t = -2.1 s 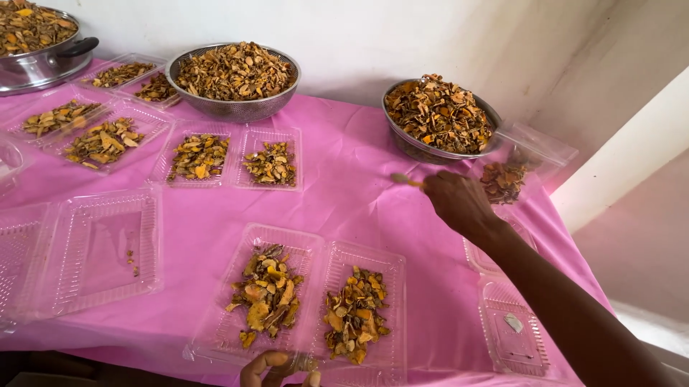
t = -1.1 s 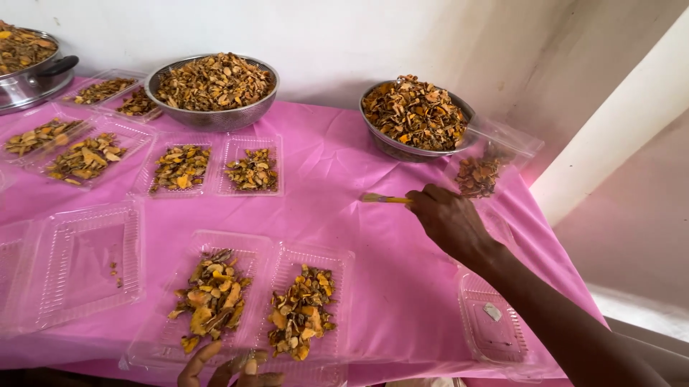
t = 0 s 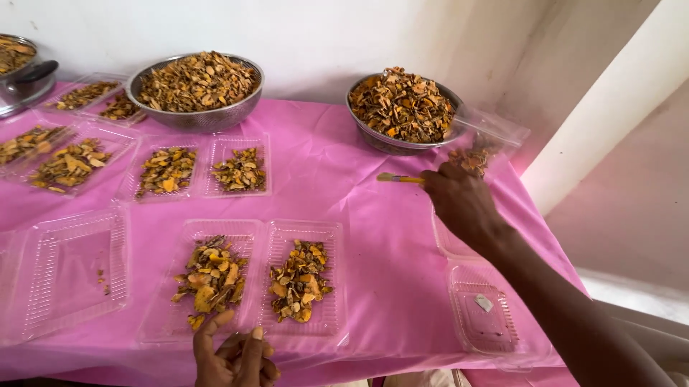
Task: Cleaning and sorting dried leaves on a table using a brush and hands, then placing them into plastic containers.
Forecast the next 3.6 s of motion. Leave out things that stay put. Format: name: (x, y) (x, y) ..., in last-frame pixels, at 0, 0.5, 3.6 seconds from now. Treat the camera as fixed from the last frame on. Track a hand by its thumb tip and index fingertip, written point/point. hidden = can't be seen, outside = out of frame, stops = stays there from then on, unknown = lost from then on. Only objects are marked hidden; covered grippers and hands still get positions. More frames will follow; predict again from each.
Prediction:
yellow-handled paintbrush: (415, 180) (431, 185) (430, 284)
clear clamshell tray filled with dried leaves: (253, 281) (255, 269) (263, 271)
left hand: (257, 329)/(232, 315) (245, 318)/(236, 303) unknown
right hand: (431, 183)/(425, 184) (450, 185)/(451, 198) (458, 287)/(444, 274)

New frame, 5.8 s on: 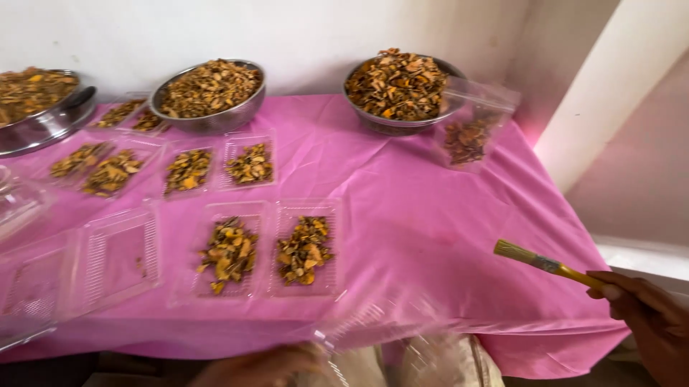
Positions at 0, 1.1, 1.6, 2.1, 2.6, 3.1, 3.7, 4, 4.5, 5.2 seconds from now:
yellow-handled paintbrush: (568, 273) (560, 285) (585, 275) (618, 275) (500, 267) (503, 246) (482, 204) (432, 186) (452, 192) (418, 258)
clear clamshell tray filled with dried leaves: (265, 252) (265, 252) (265, 252) (265, 252) (270, 251) (331, 248) (342, 247) stops
clear clamshell container with white sticker: (382, 339) (65, 199) (221, 212) (459, 248) (470, 238) stops
brownish dried leaf piece: hidden hidden hidden hidden hidden hidden hidden hidden (390, 221) (371, 228)
left hand: outside/(294, 357) (43, 234)/(52, 227) (165, 207)/(202, 171) (422, 252)/(433, 228) (329, 303)/(325, 288) (391, 311)/(395, 304) (393, 268)/(391, 258) (390, 269)/(389, 248) (383, 234)/(384, 229) (365, 229)/(371, 228)
right hand: (612, 294)/(594, 272) (603, 309)/(586, 289) (625, 305)/(613, 284) (658, 307)/(650, 286) (535, 294)/(525, 271) (537, 265)/(539, 247) (510, 200)/(520, 189) (444, 179)/(452, 156) (469, 194)/(467, 179) (428, 279)/(430, 267)

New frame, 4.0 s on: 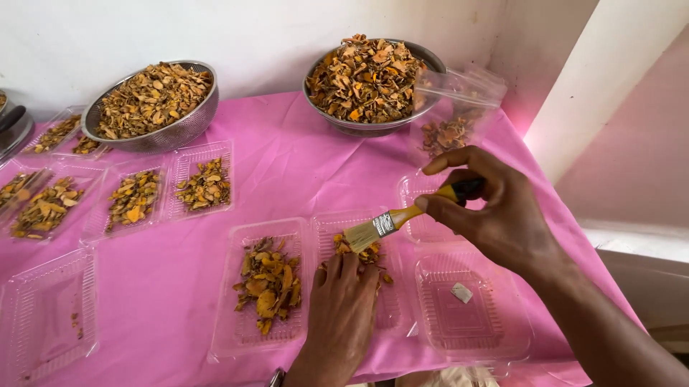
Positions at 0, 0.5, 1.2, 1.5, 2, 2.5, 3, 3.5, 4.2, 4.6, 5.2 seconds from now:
yellow-handled paintbrush: (407, 214) (430, 220) (390, 317) (380, 319) (419, 304) (594, 328) (537, 350) (427, 338) (400, 343) (579, 355) (464, 363)
brownish dried leaf piece: hidden (365, 259) (328, 299) (313, 304) (322, 317) (492, 275) stops
yellow dried leaf piece: hidden hidden hidden hidden hidden hidden hidden (358, 279) (342, 295) (465, 231) (474, 234)
left hand: (372, 296)/(369, 272) (358, 264)/(360, 255) (333, 265)/(342, 261) (325, 264)/(334, 264) (331, 277)/(336, 261) (418, 209)/(419, 227) (366, 308)/(372, 294) (359, 275)/(364, 269) (348, 281)/(350, 274) (448, 212)/(449, 210) (355, 293)/(356, 291)
right hand: (421, 204)/(428, 175) (451, 224)/(448, 202) (404, 342)/(405, 329) (397, 345)/(398, 330) (446, 317)/(441, 299) (649, 355)/(651, 359) (583, 375)/(587, 384) (448, 384)/(448, 354) (422, 376)/(423, 353) outside/(613, 376) outside/(484, 376)

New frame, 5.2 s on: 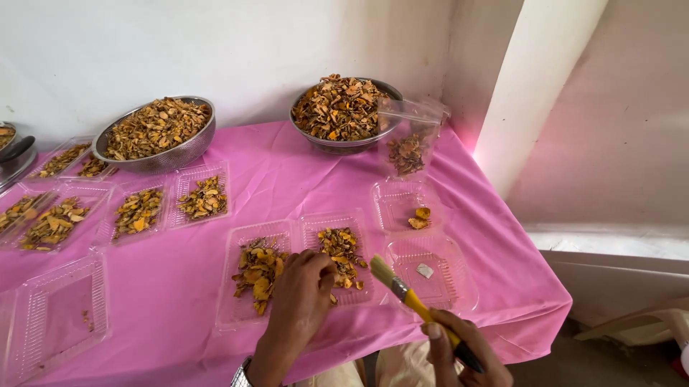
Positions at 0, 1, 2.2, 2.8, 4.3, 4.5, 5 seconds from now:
yellow-handled paintbrush: (417, 304) (406, 299) (404, 293) (397, 297) (387, 288) (379, 301) (384, 306)
small dried leaf piece: (335, 269) (339, 278) (405, 224) (405, 224) hidden hidden hidden
left hand: (335, 277)/(336, 274) (341, 276)/(344, 271) (339, 255)/(340, 252) (339, 261)/(342, 256) (335, 265)/(336, 257) (333, 260)/(335, 250) (339, 255)/(342, 246)
right hand: (431, 327)/(432, 313) (429, 310)/(418, 302) (421, 316)/(418, 299) (414, 314)/(410, 300) (401, 316)/(399, 295) (397, 317)/(391, 303) (409, 321)/(402, 308)

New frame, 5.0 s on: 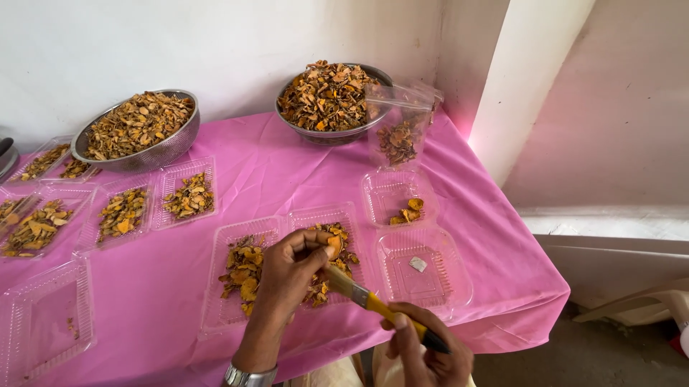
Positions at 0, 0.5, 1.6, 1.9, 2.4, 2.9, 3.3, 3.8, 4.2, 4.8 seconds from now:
yellow-handled paintbrush: (377, 305) (471, 301) (369, 297) (383, 300) (462, 294) (434, 300) (417, 301) (366, 307) (444, 279) (430, 291)
small dried leaf piece: hidden hidden (321, 252) (329, 253) (389, 188) hidden hidden hidden hidden hidden
orange dried leaf piece: hidden hidden hidden hidden hidden hidden (322, 255) (323, 249) (380, 210) (387, 209)
left hand: (331, 251)/(334, 242) (356, 204)/(360, 210) (318, 251)/(324, 240) (326, 253)/(330, 243) (390, 195)/(390, 186) (322, 261)/(329, 250) (319, 253)/(319, 257) (323, 246)/(329, 245) (372, 211)/(375, 224) (324, 250)/(336, 254)
right hand: (404, 321)/(396, 306) (506, 325)/(491, 309) (385, 317)/(379, 301) (398, 318)/(394, 303) (490, 325)/(480, 304) (462, 330)/(450, 311) (438, 326)/(432, 307) (385, 320)/(378, 307) (464, 311)/(461, 289) (450, 321)/(448, 299)

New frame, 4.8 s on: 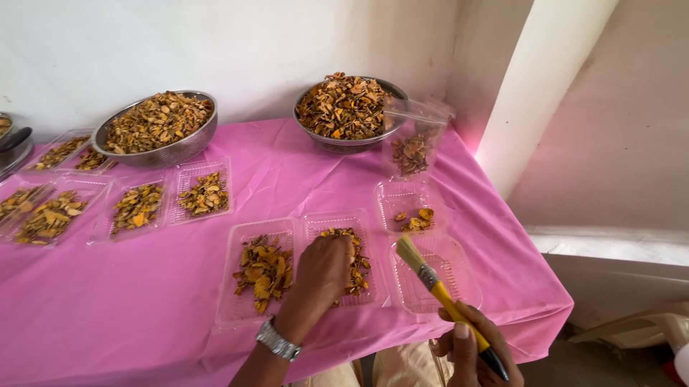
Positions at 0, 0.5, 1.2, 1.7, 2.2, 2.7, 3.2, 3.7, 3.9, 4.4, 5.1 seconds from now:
yellow-handled paintbrush: (444, 296) (371, 307) (461, 294) (444, 304) (401, 290) (391, 305) (484, 300) (453, 306) (442, 306) (388, 309) (471, 300)
pale dried leaf piece: hidden (328, 262) (403, 208) (411, 222) hidden hidden hidden hidden hidden hidden hidden
small dried leaf piece: hidden hidden hidden hidden (337, 251) (343, 247) (406, 213) hidden hidden hidden hidden
left hand: (336, 254)/(347, 259) (332, 246)/(331, 249) (400, 205)/(402, 213) (337, 259)/(343, 257) (340, 249)/(343, 250) (345, 246)/(348, 247) (397, 213)/(397, 222) (351, 275)/(355, 272) (342, 269)/(346, 270) (343, 258)/(349, 250) (362, 254)/(365, 253)
right hand: (464, 324)/(461, 304) (386, 321)/(381, 307) (486, 323)/(477, 303) (466, 328)/(459, 310) (415, 320)/(412, 299) (409, 321)/(403, 306) (510, 325)/(497, 308) (477, 327)/(469, 311) (465, 325)/(456, 308) (404, 328)/(399, 311) (495, 325)/(487, 308)

